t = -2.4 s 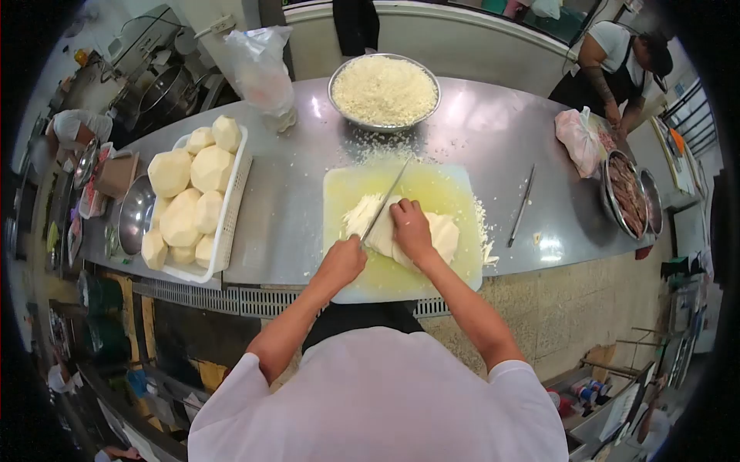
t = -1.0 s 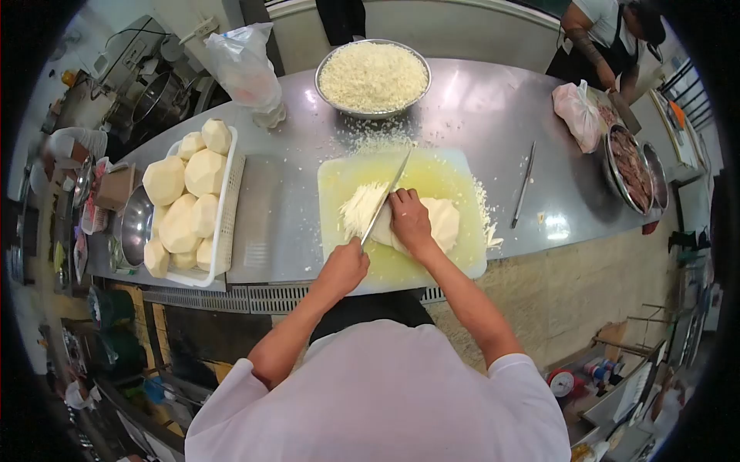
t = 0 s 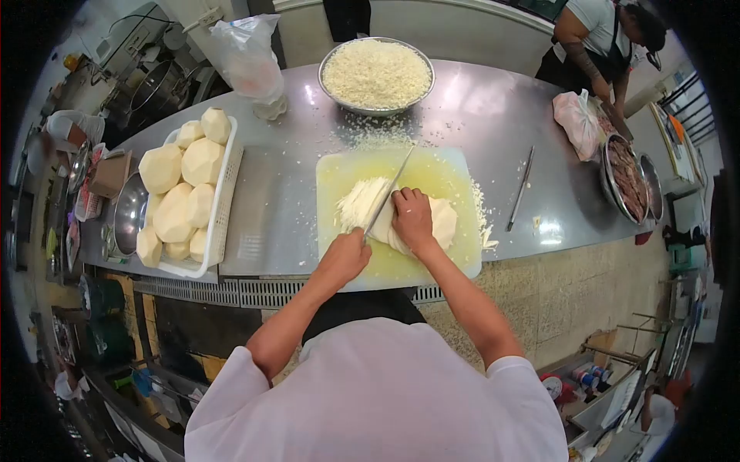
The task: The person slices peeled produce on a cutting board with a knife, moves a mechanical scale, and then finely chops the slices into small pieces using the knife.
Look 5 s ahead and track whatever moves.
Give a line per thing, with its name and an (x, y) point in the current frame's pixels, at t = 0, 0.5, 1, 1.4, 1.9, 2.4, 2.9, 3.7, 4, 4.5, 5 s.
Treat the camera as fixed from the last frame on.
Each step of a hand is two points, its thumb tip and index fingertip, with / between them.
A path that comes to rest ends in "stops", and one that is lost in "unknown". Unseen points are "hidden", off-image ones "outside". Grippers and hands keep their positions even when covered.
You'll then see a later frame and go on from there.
cleaver with wooden handle: (385, 196) (388, 204) (389, 200) (390, 200) (393, 202) (398, 203) (397, 209) (402, 203) (407, 207) stops
left hand: (367, 246)/(359, 244) (368, 253)/(359, 252) (373, 247)/(364, 247) (372, 251)/(363, 251) (377, 254)/(369, 253) (382, 248)/(372, 248) (381, 255)/(371, 256) (387, 250)/(378, 250) (390, 256)/(380, 255) (390, 261)/(380, 262) (394, 253)/(383, 253)
right hand: (399, 205)/(396, 199) (399, 205)/(398, 199) (401, 209)/(399, 202) (403, 208)/(400, 199) (407, 211)/(404, 202) (408, 209)/(405, 200) (409, 209)/(407, 202) (416, 211)/(413, 203) stops

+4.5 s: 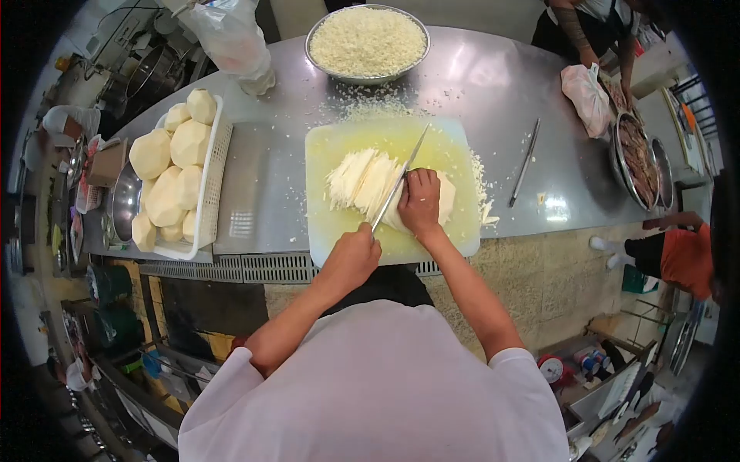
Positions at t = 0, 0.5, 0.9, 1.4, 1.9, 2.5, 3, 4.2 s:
cleaver with wooden handle: (397, 184) (401, 181) (400, 184) (407, 179) (406, 177) (410, 174) stops
left hand: (378, 238)/(368, 239) (382, 230)/(372, 229) (384, 236)/(374, 238) (389, 229)/(381, 229) (392, 225)/(380, 229) (395, 221)/(379, 233) stops
right hand: (408, 188)/(407, 177) (410, 186)/(409, 178) (413, 187)/(411, 176) (424, 185)/(421, 181) (419, 180)/(421, 178) stops

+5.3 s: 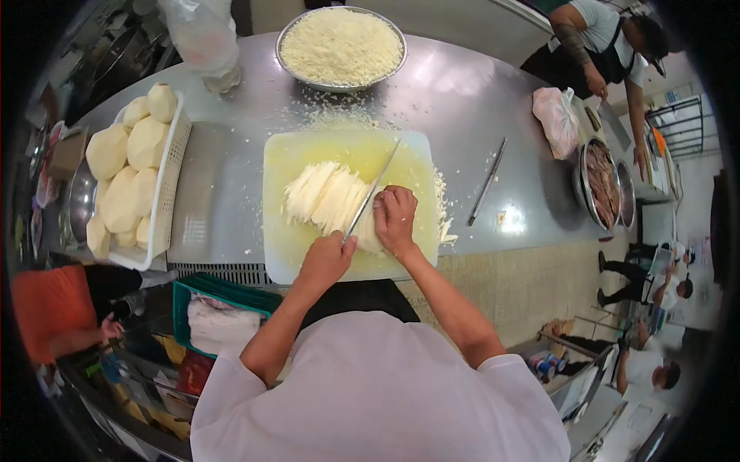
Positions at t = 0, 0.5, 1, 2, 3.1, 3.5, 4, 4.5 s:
cleaver with wooden handle: (368, 196) (368, 211) (376, 209) (381, 209) (387, 203) (392, 209) stops
left hand: (354, 239)/(340, 249) (343, 256)/(340, 248) (347, 261)/(346, 252) (350, 263)/(348, 249) (359, 250)/(359, 238) (362, 256)/(362, 244) (362, 257)/(360, 246) (364, 251)/(361, 240)
right hand: (381, 202)/(381, 198) (386, 208)/(386, 205) (382, 206)/(383, 199) (387, 208)/(388, 202) (392, 213)/(392, 206) (393, 213)/(393, 206) (395, 215)/(395, 209) (402, 214)/(401, 211)

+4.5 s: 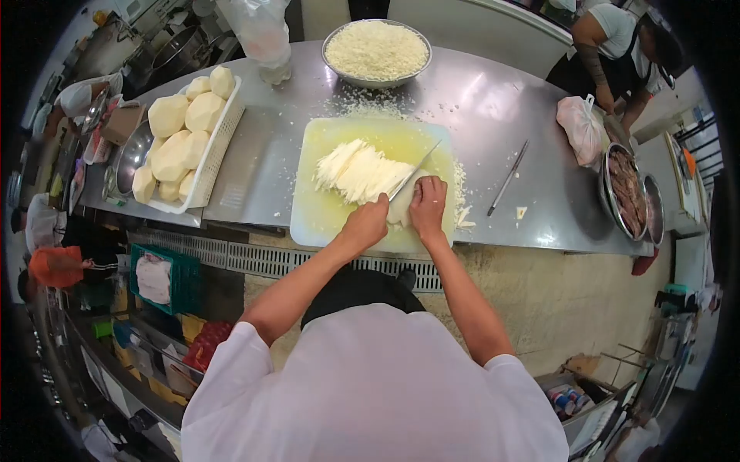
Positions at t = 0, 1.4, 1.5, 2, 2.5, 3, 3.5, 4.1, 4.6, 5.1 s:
cleaver with wooden handle: (408, 178) (415, 180) (413, 180) (415, 184) (420, 182) (420, 183) (426, 187) stops
left hand: (379, 215)/(378, 206) (382, 218)/(382, 210) (383, 219)/(383, 208) (382, 224)/(382, 214) (387, 220)/(386, 212) (388, 222)/(388, 212) (394, 221)/(393, 216) (390, 225)/(389, 220) (393, 225)/(391, 221) (396, 223)/(397, 215)
right hand: (418, 187)/(417, 183) (418, 196)/(417, 187) (419, 195)/(417, 188) (419, 200)/(418, 190) (421, 199)/(419, 191) (424, 207)/(420, 200) (423, 205)/(420, 197) (424, 206)/(420, 199) (423, 204)/(421, 199) (426, 205)/(425, 203)

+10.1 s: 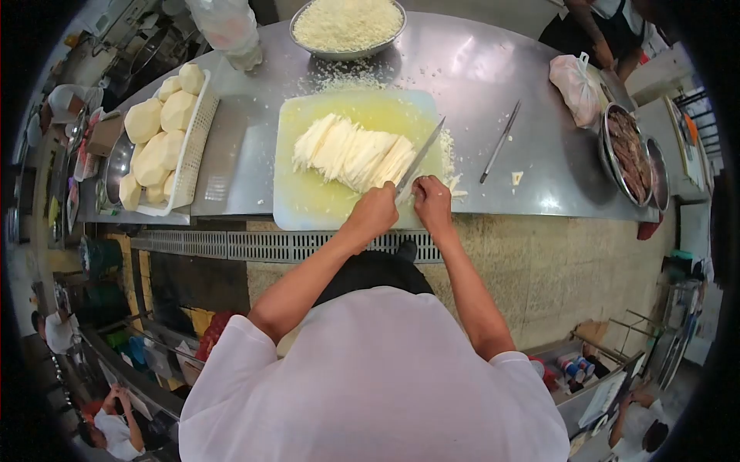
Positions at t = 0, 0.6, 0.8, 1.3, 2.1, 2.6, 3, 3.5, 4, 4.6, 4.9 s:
cleaver with wooden handle: (415, 163) (410, 159) (397, 150) (353, 131) (288, 147) (271, 156) (266, 142) (297, 146) (333, 159) (314, 178) (314, 176)
pile of pale produce slices: (355, 155) (348, 152) (348, 152) (343, 153) (316, 155) (318, 162) (318, 162) (326, 156) (350, 138) (361, 133) (361, 131)
left hand: (386, 202)/(386, 198) (383, 200)/(382, 198) (373, 188)/(367, 191) (331, 173)/(331, 172) (280, 189)/(280, 194) (266, 199)/(267, 205) (258, 184)/(261, 188) (286, 182)/(287, 183) (365, 180)/(358, 172) (343, 207)/(343, 201) (338, 208)/(339, 203)
right hand: (420, 189)/(419, 185) (426, 191)/(426, 185) (410, 191)/(421, 179) (378, 154)/(411, 151) (319, 166)/(362, 143) (396, 135)/(389, 119) (392, 145)/(398, 144) (319, 159)/(375, 141) (350, 147)/(357, 100) (375, 145)/(371, 126) (368, 171)/(363, 168)

